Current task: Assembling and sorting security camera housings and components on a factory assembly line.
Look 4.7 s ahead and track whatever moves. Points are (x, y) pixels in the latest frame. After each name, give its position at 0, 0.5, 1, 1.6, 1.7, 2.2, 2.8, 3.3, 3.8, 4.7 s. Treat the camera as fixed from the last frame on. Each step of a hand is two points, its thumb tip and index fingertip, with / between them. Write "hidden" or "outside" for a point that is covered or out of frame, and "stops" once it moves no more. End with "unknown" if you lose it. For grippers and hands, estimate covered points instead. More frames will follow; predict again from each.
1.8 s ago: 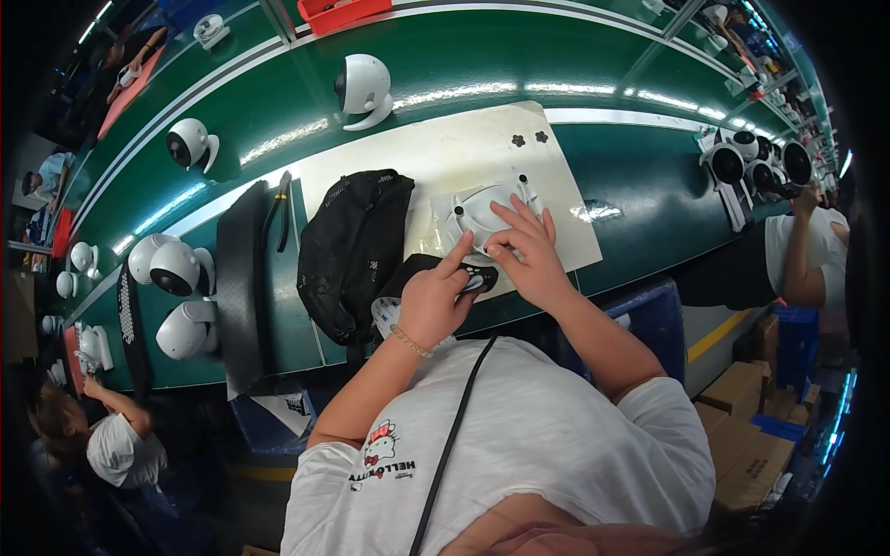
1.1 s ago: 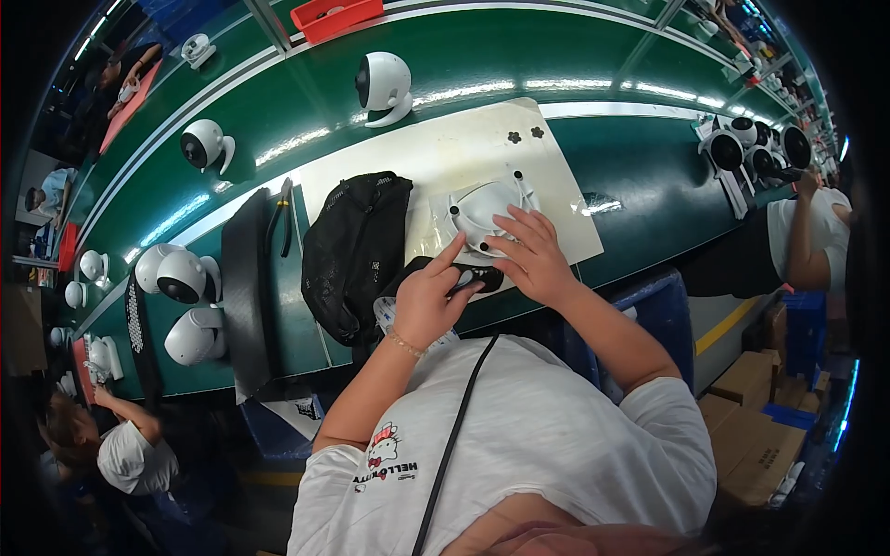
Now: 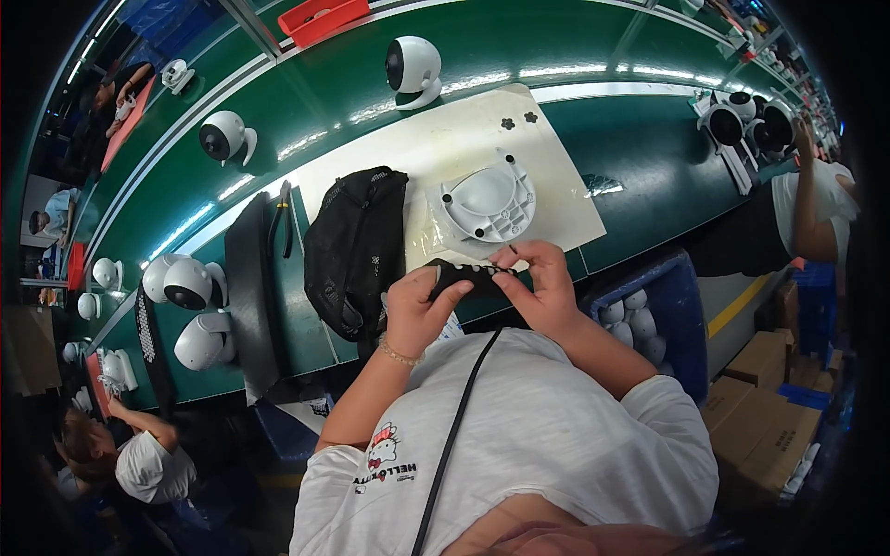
left hand: (468, 287)/(447, 289) (487, 293)/(455, 298) (495, 289)/(460, 295) (482, 278)/(448, 290) stops
right hand: (495, 279)/(509, 253) (491, 286)/(492, 279) (507, 259)/(518, 233) (542, 202)/(537, 171) (543, 207)/(530, 174) (545, 216)/(528, 178) (516, 215)/(517, 186) (531, 234)/(517, 213) (526, 236)/(529, 228) (539, 255)/(524, 235)

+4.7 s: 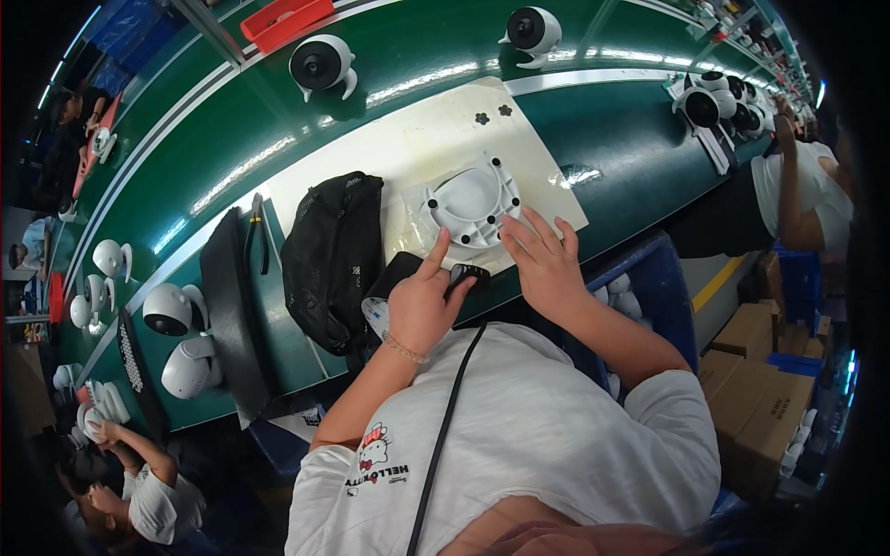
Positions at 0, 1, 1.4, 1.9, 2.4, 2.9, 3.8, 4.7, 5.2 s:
white dome security camera: (471, 204) (472, 199) (515, 72) (492, 14) outside stops
black sheet of adhesive rubber pads: (456, 277) (451, 272) (415, 262) (420, 250) (409, 249) (414, 256) (469, 287) (448, 277) (450, 273)
white dome security camera: (531, 33) (531, 33) (531, 33) (531, 33) (584, 40) (599, 94) stops
white dome security camera: (321, 65) (321, 65) (321, 65) (321, 65) (321, 65) (321, 65) (488, 216) (470, 214) (473, 202)
left hand: (467, 282)/(440, 293) (462, 286)/(434, 298) (414, 283)/(396, 281) (421, 268)/(402, 275) (413, 266)/(395, 271) (414, 276)/(396, 280) (456, 291)/(426, 284) (440, 285)/(419, 286) (434, 280)/(432, 260)
right hand: (524, 253)/(508, 234) (508, 195)/(496, 203) (521, 82)/(514, 87) (465, 74)/(475, 65) (593, 36)/(609, 32) (482, 60)/(493, 32) (484, 163)/(471, 193) (496, 208)/(491, 190) (490, 285)/(489, 233)

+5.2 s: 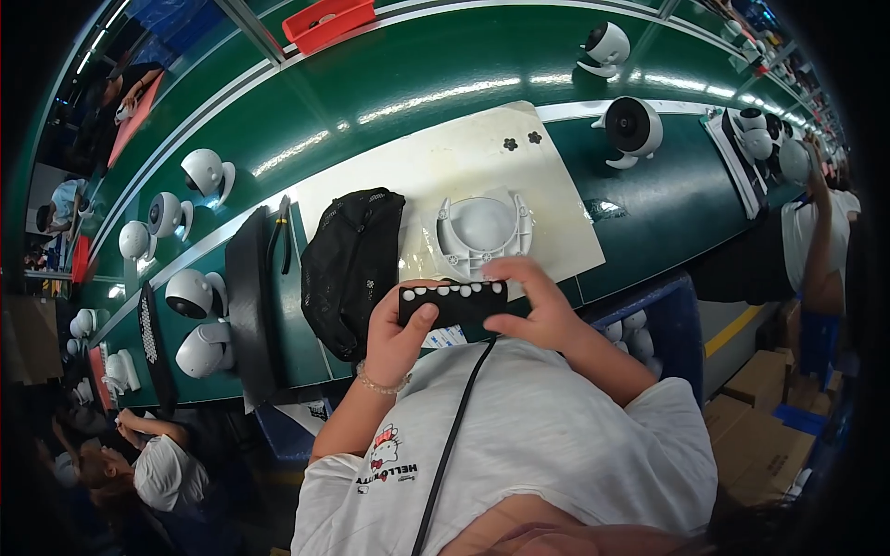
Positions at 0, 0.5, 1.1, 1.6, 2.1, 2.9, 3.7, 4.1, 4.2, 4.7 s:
black sheet of adhesive rubber pads: (453, 302) (454, 305) (450, 301) (459, 298) (454, 297) (452, 303) (469, 312) (470, 312) (470, 311) (477, 311)
left hand: (437, 307)/(439, 287) (455, 319)/(447, 311) (460, 314)/(449, 307) (462, 311)/(451, 308) (456, 309)/(449, 302) (455, 315)/(450, 303) (473, 325)/(460, 314) (474, 324)/(463, 312) (475, 324)/(464, 311) (480, 323)/(470, 310)
right hand: (492, 317)/(497, 267) (499, 305)/(490, 290) (494, 297)/(497, 292) (508, 288)/(519, 257) (502, 293)/(516, 261) (502, 294)/(515, 264) (532, 212)/(543, 164) (534, 227)/(532, 198) (535, 234)/(530, 204) (468, 209)/(461, 180)

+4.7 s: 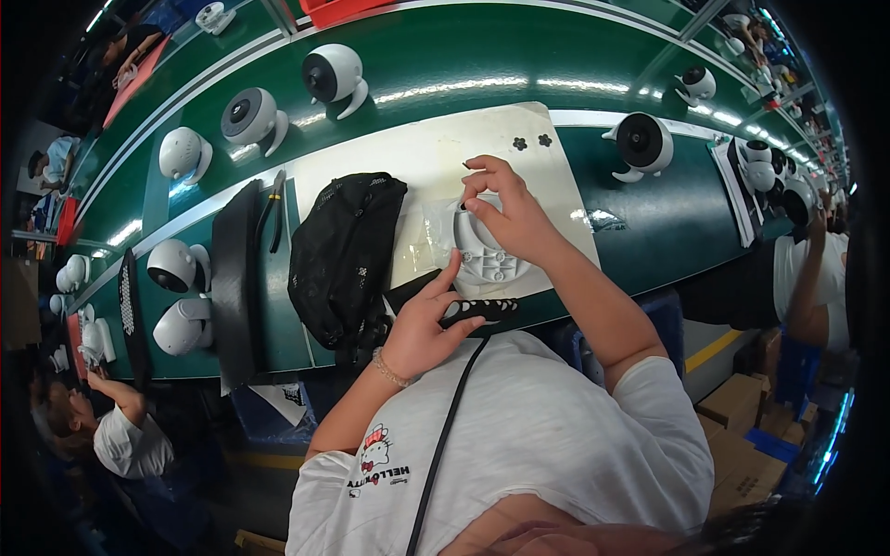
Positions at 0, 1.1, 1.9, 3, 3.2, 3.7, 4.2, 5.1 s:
black sheet of adhesive rubber pads: (473, 310) (468, 305) (461, 302) (459, 307) (460, 309) (459, 309) (454, 310) (466, 310)
right hand: (474, 204)/(471, 174) (477, 251)/(479, 248) (492, 298)/(483, 280) (488, 303)/(498, 268) (488, 308)/(498, 270) (491, 311)/(503, 277) (470, 318)/(477, 313) (508, 273)/(498, 241)

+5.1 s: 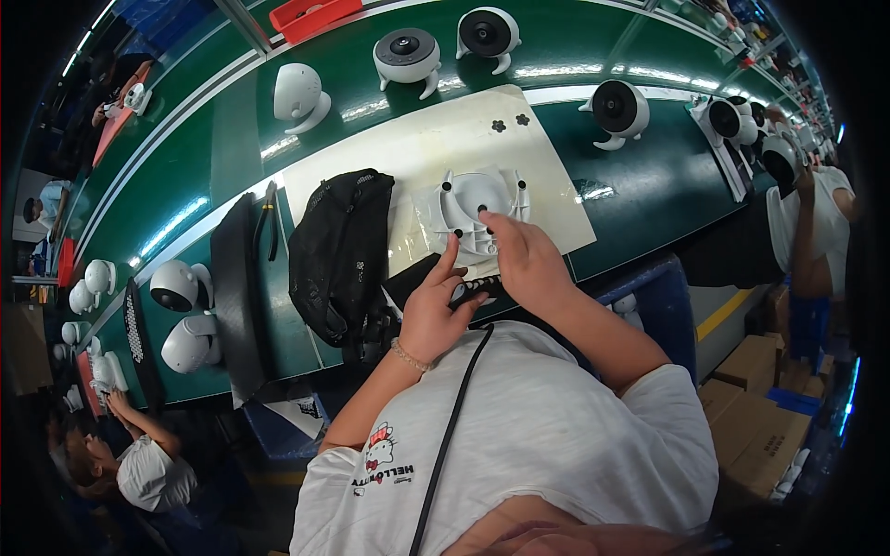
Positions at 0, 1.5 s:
right hand: (501, 247)/(486, 215) (531, 229)/(532, 224)

